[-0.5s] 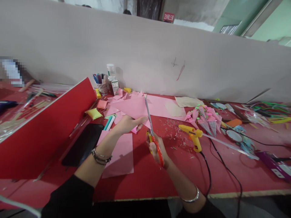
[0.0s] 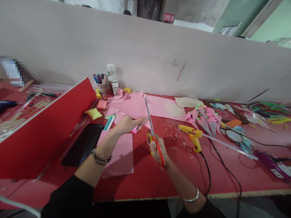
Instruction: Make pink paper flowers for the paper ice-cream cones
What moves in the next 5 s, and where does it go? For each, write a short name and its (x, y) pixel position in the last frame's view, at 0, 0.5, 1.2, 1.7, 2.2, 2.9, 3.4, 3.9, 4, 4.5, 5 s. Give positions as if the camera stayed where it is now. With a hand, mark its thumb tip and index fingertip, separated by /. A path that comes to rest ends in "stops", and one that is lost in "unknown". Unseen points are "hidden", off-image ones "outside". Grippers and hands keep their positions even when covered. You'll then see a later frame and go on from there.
red and yellow handled scissors: (153, 134) (150, 134) (145, 134) (146, 134) stops
pink paper folded into a triangle: (133, 108) (118, 99) (109, 86) (104, 87) (105, 90) (113, 92) (114, 92) (111, 89) (110, 89) (113, 93) (116, 94)
left hand: (147, 119)/(139, 128) (135, 107)/(133, 116) (130, 102)/(130, 111) (130, 102)/(131, 108) (131, 104)/(132, 108) (135, 106)/(134, 110) (134, 106)/(134, 111) (133, 104)/(133, 109) (132, 104)/(133, 108) (135, 105)/(135, 109) (137, 106)/(137, 109)

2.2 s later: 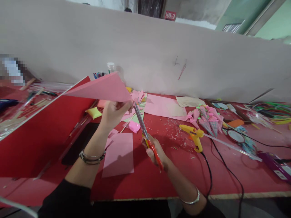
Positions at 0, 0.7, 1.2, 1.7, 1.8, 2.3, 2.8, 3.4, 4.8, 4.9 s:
red and yellow handled scissors: (146, 134) (148, 135) (149, 135) (147, 133) (147, 133) (147, 134) (148, 134) (149, 134) (155, 128) (155, 128)
pink paper folded into a triangle: (105, 88) (113, 90) (114, 90) (111, 88) (109, 87) (113, 92) (115, 93) (118, 90) (144, 139) (144, 139)
left hand: (131, 103)/(133, 108) (135, 105)/(134, 110) (135, 105)/(135, 110) (133, 103)/(133, 108) (132, 103)/(133, 107) (135, 104)/(135, 108) (137, 105)/(137, 109) (137, 106)/(137, 110) (143, 150)/(137, 165) (144, 153)/(137, 168)
right hand: (146, 150)/(144, 147) (147, 146)/(147, 148) (146, 145)/(148, 148) (144, 149)/(143, 144) (144, 149)/(143, 144) (144, 147)/(145, 146) (146, 145)/(146, 146) (144, 139)/(149, 144) (158, 139)/(154, 129) (156, 147)/(156, 130)

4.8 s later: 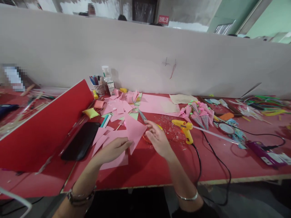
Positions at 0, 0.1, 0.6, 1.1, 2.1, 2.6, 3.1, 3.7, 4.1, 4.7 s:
pink paper folded into a triangle: (135, 131) (135, 131) (138, 148) (140, 170) (138, 158) stops
left hand: (134, 140)/(128, 153) (134, 143)/(128, 156) (133, 152)/(137, 142) (129, 166)/(135, 165) (130, 160)/(127, 165) (127, 157)/(124, 162) (124, 160)/(129, 155) (122, 163)/(130, 158) (120, 162)/(130, 156) (119, 163)/(128, 156)
right hand: (146, 130)/(144, 122) (144, 137)/(145, 122) (147, 146)/(142, 146) (150, 159)/(144, 164) (146, 158)/(151, 167) (146, 156)/(150, 163) (147, 155)/(150, 163) (137, 171)/(128, 165) (146, 172)/(137, 166) (166, 174)/(157, 166)

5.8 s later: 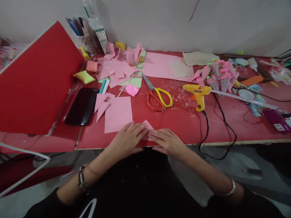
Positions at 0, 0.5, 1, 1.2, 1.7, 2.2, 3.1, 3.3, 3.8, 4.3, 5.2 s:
pink paper folded into a triangle: (147, 131) (147, 132) (148, 133) (146, 132) (148, 133) (152, 136) (147, 122) (144, 118) (141, 91) (139, 91) (141, 89)
left hand: (143, 148)/(148, 129) (146, 146)/(149, 136) (146, 125)/(141, 131) (134, 122)/(131, 129) (132, 124)/(134, 127) (144, 127)/(136, 137) (139, 113)/(128, 124) (130, 108)/(121, 122) (139, 101)/(139, 102) (138, 97)/(134, 100) (130, 85)/(129, 90)
right hand: (151, 148)/(148, 136) (155, 143)/(151, 140) (148, 127)/(152, 134) (149, 126)/(154, 131) (156, 125)/(158, 131) (151, 125)/(151, 129) (149, 115)/(147, 111) (150, 110)/(152, 117) (150, 91)/(150, 100) (132, 101)/(141, 76) (158, 95)/(142, 89)

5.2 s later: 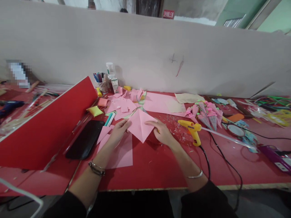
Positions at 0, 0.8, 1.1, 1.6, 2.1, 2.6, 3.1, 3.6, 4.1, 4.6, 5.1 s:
left hand: (133, 123)/(132, 126) (136, 126)/(134, 131) (134, 124)/(132, 129) (135, 127)/(132, 121) (139, 129)/(139, 133) (139, 127)/(139, 135) (140, 130)/(138, 136) (140, 130)/(136, 138) (138, 130)/(135, 138) (137, 130)/(135, 133) (134, 127)/(131, 132)
right hand: (156, 131)/(143, 125) (151, 125)/(153, 129) (152, 124)/(156, 130) (148, 126)/(148, 126) (144, 128)/(145, 125) (148, 127)/(148, 127) (149, 126)/(148, 126) (144, 130)/(143, 131) (144, 129)/(146, 131) (145, 130)/(146, 131) (148, 127)/(149, 128)

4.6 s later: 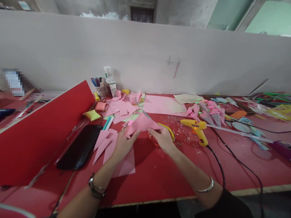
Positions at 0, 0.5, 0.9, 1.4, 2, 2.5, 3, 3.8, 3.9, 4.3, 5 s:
pink paper folded into a triangle: (143, 124) (142, 123) (142, 125) (143, 128) (143, 128) (144, 128) (145, 129) (142, 131) (141, 133) stops
left hand: (139, 130)/(137, 135) (135, 128)/(132, 133) (136, 129)/(134, 128) (139, 131)/(138, 136) (140, 133)/(138, 136) (141, 132)/(138, 137) (142, 136)/(142, 135) (142, 134)/(140, 139) (141, 134)/(138, 142) (142, 133)/(138, 143) (142, 132)/(141, 136)
right hand: (147, 130)/(148, 131) (151, 126)/(152, 127) (148, 128)/(152, 131) (146, 131)/(148, 134) (144, 133)/(144, 130) (143, 135)/(143, 130) (143, 135)/(143, 133) (142, 133)/(142, 136) (140, 136)/(140, 138) (141, 136)/(140, 137) (141, 136)/(144, 138)

